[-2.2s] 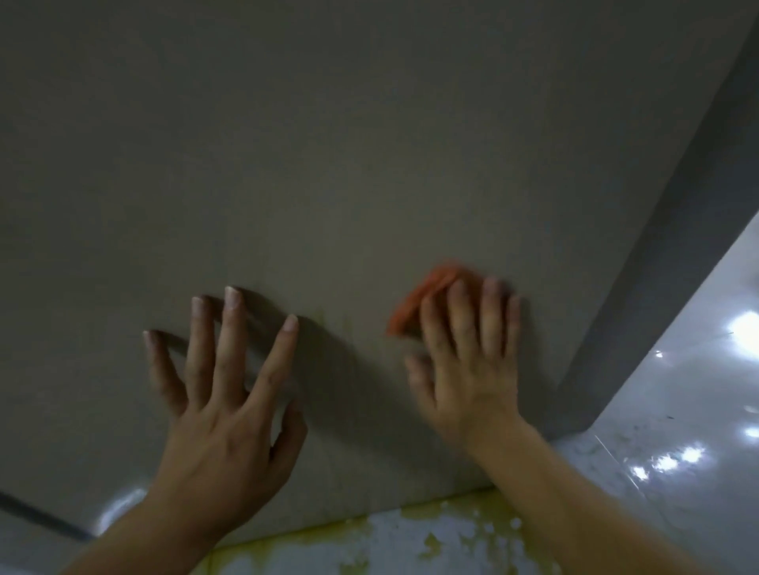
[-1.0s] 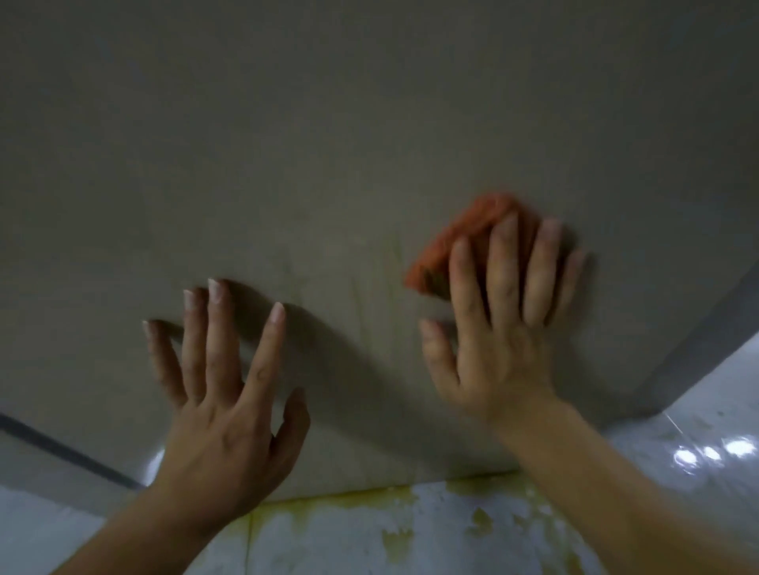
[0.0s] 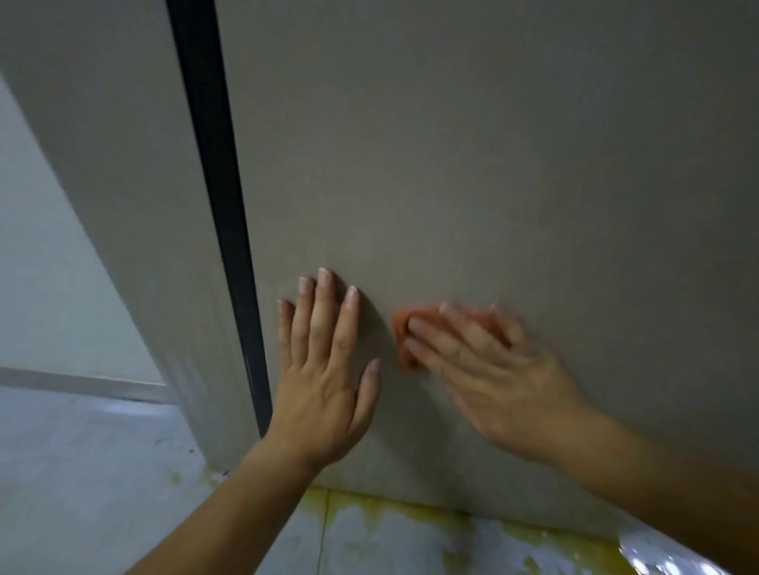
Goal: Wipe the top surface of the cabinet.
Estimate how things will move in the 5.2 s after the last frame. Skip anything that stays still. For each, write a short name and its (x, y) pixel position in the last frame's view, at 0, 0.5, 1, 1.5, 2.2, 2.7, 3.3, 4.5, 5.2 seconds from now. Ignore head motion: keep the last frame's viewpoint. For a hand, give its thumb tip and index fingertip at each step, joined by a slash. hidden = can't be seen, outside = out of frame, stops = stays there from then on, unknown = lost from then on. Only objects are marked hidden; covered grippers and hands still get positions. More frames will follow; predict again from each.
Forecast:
orange and green sponge cloth: (436, 332) (341, 314) (385, 311) (245, 320) (216, 343) (193, 347) (221, 424) (251, 457) (256, 446)
left hand: (374, 350)/(346, 283) (320, 365)/(286, 299) (416, 323)/(344, 289) (294, 308)/(216, 303) (243, 346)/(185, 329) (217, 349)/(162, 339) (236, 414)/(196, 422) (250, 449)/(237, 467) (260, 434)/(239, 451)
right hand: (455, 363)/(419, 320) (389, 346)/(332, 299) (465, 297)/(420, 226) (363, 334)/(323, 263) (317, 367)/(277, 307) (290, 391)/(243, 339) (261, 386)/(211, 341) (268, 393)/(224, 350) (268, 400)/(227, 357)

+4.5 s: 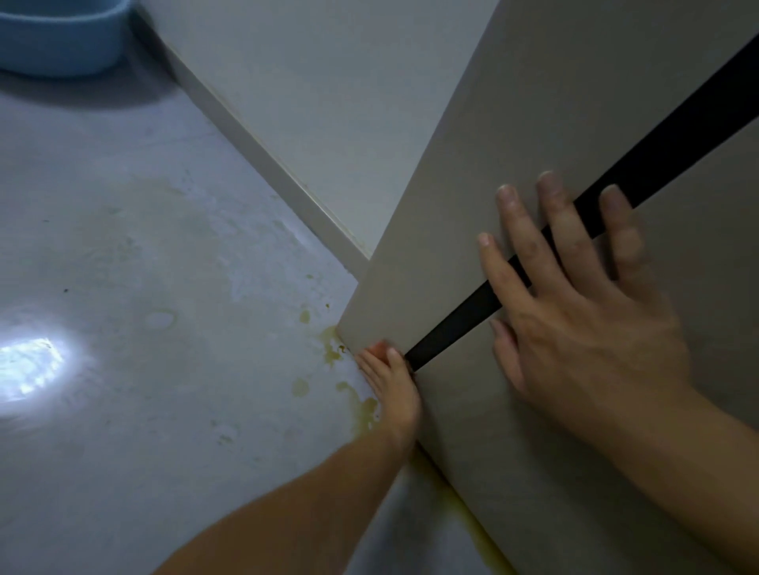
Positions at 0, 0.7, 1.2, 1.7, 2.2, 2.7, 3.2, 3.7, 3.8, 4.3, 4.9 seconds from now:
orange and green sponge cloth: (378, 354) (398, 349) (415, 392) (599, 367) outside outside outside (552, 433) (554, 450) (450, 433) (437, 388)
left hand: (386, 347)/(359, 352) (412, 342)/(377, 341) (426, 387)/(399, 395) (661, 402)/(580, 315) outside outside outside (610, 441)/(498, 391) (630, 453)/(505, 408) (463, 412)/(429, 428) (446, 378)/(414, 385)
right hand: (510, 310)/(507, 218) (509, 318)/(503, 230) (544, 358)/(529, 269) outside outside outside outside (729, 502)/(716, 399) (712, 502)/(698, 397) (603, 486)/(581, 403) (629, 494)/(603, 408)

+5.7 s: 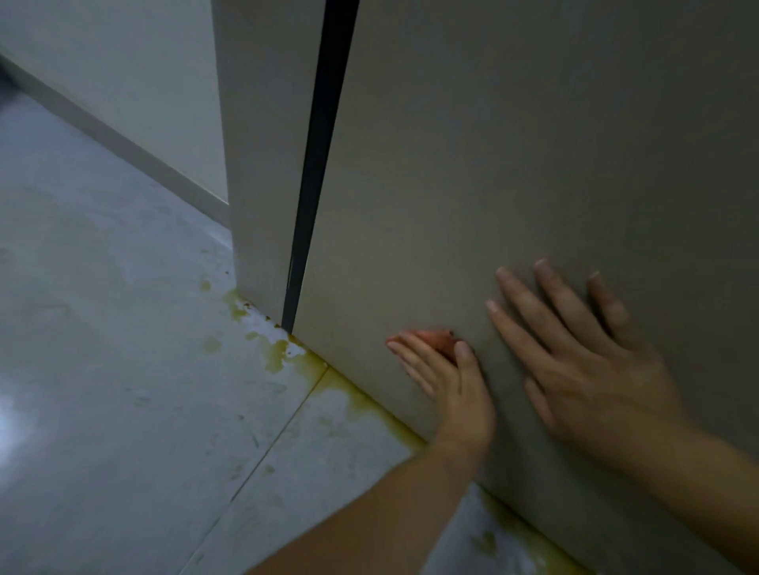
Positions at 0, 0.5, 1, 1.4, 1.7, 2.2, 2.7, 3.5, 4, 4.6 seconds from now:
orange and green sponge cloth: (429, 345) (380, 371) (384, 368) (522, 204) (589, 310) (707, 366) (752, 371) (551, 346) (542, 385) (642, 442)
left hand: (462, 336)/(402, 331) (387, 362)/(374, 373) (383, 345)/(389, 356) (564, 250)/(530, 167) (578, 364)/(650, 314) (665, 438)/outside (625, 325)/(755, 286) (568, 260)/(676, 248) (560, 266)/(688, 249) (571, 269)/(703, 247)
right hand: (540, 352)/(506, 283) (514, 362)/(489, 301) (521, 361)/(487, 300) (679, 421)/(655, 331) (705, 464)/(698, 370) (727, 553)/(755, 473) (652, 383)/outside (471, 357)/(521, 305) (493, 367)/(560, 380) (628, 418)/(684, 473)

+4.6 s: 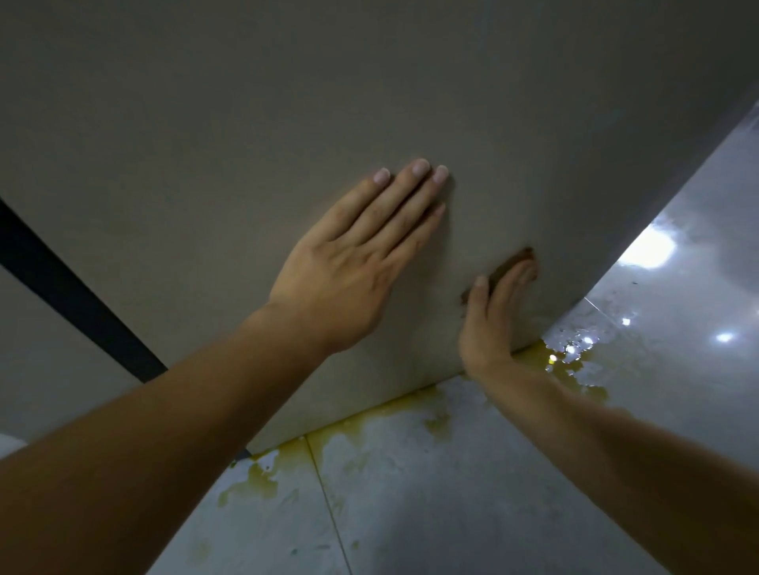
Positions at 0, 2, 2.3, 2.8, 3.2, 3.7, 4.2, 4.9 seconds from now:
orange and green sponge cloth: (503, 274) (538, 306) (507, 332) (497, 320) (468, 337) (427, 341) (386, 357) (389, 318)
left hand: (397, 248)/(445, 183) (518, 283)/(540, 245) (480, 299)/(507, 256) (426, 321)/(456, 275) (397, 332)/(433, 286) (351, 344)/(389, 297) (316, 344)/(357, 293) (307, 361)/(326, 290)
right hand: (488, 272)/(528, 266) (531, 297)/(546, 311) (501, 322)/(524, 331) (487, 316)/(506, 321) (451, 335)/(474, 339) (391, 351)/(432, 337) (344, 388)/(378, 347) (379, 363)/(361, 324)

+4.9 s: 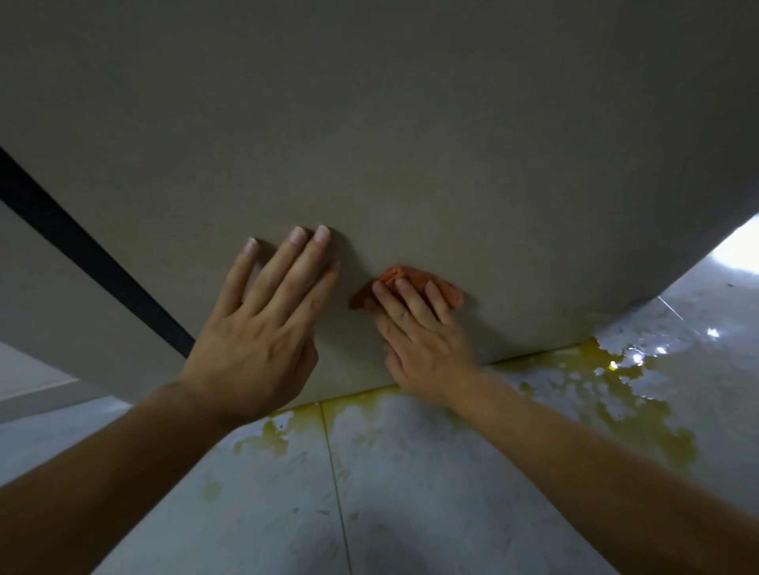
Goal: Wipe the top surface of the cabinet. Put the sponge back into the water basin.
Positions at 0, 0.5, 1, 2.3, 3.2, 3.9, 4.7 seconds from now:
orange and green sponge cloth: (406, 290) (568, 294) (433, 306) (273, 276) hidden hidden hidden
left hand: (303, 323)/(326, 249) (349, 335)/(378, 279) (302, 327)/(318, 259) (224, 331)/(198, 271) unknown
right hand: (391, 338)/(372, 293) (554, 292)/(584, 297) (376, 351)/(378, 301) (294, 275)/(296, 280) unknown

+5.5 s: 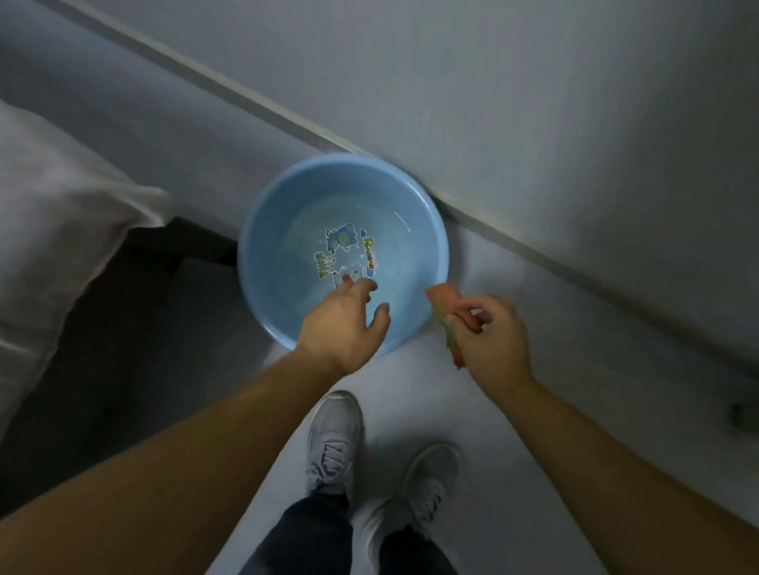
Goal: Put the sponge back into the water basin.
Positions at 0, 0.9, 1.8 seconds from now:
orange and green sponge cloth: (452, 320) (431, 295) (440, 297)
left hand: (384, 303)/(374, 286) (418, 286)/(412, 282) (435, 292)/(428, 282)
right hand: (449, 318)/(454, 310) (446, 290)/(447, 295) (447, 296)/(458, 291)

